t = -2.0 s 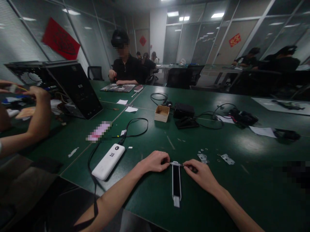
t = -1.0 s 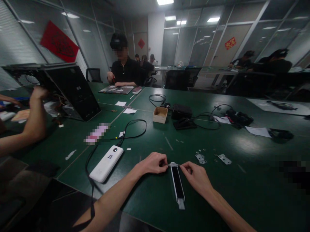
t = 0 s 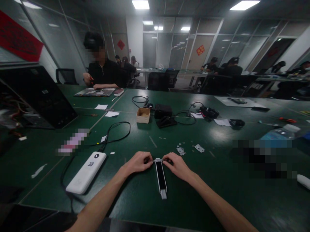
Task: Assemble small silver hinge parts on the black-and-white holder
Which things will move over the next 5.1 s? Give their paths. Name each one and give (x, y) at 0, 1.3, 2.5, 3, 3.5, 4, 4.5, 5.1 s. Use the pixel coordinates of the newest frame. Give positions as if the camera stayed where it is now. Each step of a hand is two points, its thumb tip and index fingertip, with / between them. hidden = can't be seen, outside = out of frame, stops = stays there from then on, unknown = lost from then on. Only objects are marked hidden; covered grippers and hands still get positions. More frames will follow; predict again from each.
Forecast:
silver hinge plate: (181, 151) (181, 151) (181, 151) (181, 151) (181, 151) (181, 151) (180, 149) (157, 161)
left hand: (151, 163)/(152, 163) (152, 162)/(152, 162) (151, 159)/(151, 157) (152, 155)/(153, 153) (150, 161)/(152, 159) (153, 162)/(155, 160) (155, 163)/(157, 159) (158, 161)/(158, 159)
right hand: (164, 162)/(162, 160) (164, 162)/(162, 160) (180, 142)/(179, 143) (153, 154)/(151, 154) (168, 159)/(167, 159) (167, 161)/(165, 161) (180, 148)/(180, 147) (160, 162)/(158, 162)

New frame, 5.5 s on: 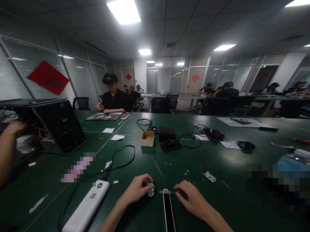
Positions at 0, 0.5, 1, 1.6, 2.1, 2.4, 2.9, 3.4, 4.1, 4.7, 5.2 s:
silver hinge plate: (151, 189) (154, 191) (159, 194) (160, 194) (159, 195) (159, 195) hidden hidden hidden hidden (154, 191)
silver hinge plate: (210, 177) (210, 177) (210, 177) (210, 174) (203, 172) (180, 186) (201, 174) (217, 179) (218, 185) stops
left hand: (153, 186)/(153, 182) (157, 191)/(158, 188) (161, 192)/(163, 190) (160, 190)/(161, 191) (160, 191)/(160, 192) (160, 191)/(160, 192) (160, 191)/(160, 191) (160, 194)/(161, 190) (156, 194)/(158, 190) (166, 196)/(166, 192) (160, 191)/(160, 189)
right hand: (177, 191)/(173, 190) (175, 192)/(172, 193) (175, 192)/(172, 192) (209, 172)/(211, 169) (200, 173)/(200, 171) (179, 188)/(175, 186) (199, 175)/(197, 172) (213, 179)/(214, 178) (196, 182)/(194, 181) (175, 192)/(173, 193) (177, 192)/(173, 189)

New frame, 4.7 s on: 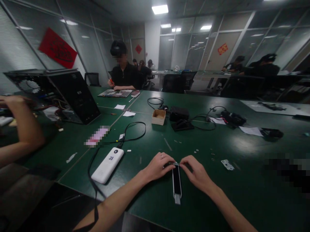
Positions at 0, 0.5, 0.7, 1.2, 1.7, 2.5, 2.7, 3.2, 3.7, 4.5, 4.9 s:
left hand: (174, 166)/(174, 163) (168, 161)/(168, 160) (165, 161)/(165, 161) (167, 163)/(169, 161) (172, 164)/(173, 162) (175, 165)/(174, 163) (175, 166)/(174, 162) (168, 168)/(168, 161) (172, 171)/(172, 165) (169, 168)/(169, 163) (171, 167)/(170, 163)

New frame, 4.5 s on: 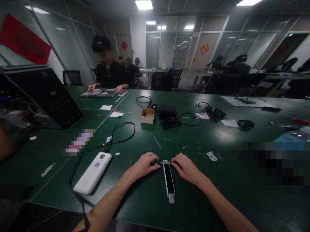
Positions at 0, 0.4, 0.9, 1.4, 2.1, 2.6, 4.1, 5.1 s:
silver hinge plate: (212, 156) (212, 156) (212, 156) (209, 155) (206, 155) (174, 164) stops
left hand: (159, 167)/(159, 163) (161, 167)/(160, 163) (163, 168)/(161, 164) (156, 165)/(157, 165) (158, 164)/(157, 164) (158, 163)/(156, 163) stops

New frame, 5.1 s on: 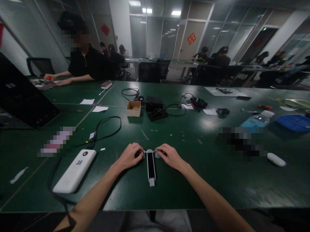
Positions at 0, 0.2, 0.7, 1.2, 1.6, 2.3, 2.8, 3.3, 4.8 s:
right hand: (159, 151)/(155, 150) (165, 146)/(162, 145) (183, 140)/(182, 137) (177, 143)/(178, 144) (144, 154)/(142, 155) (144, 152)/(143, 151) (143, 149)/(144, 149) (152, 146)/(150, 145) (179, 137)/(177, 135)

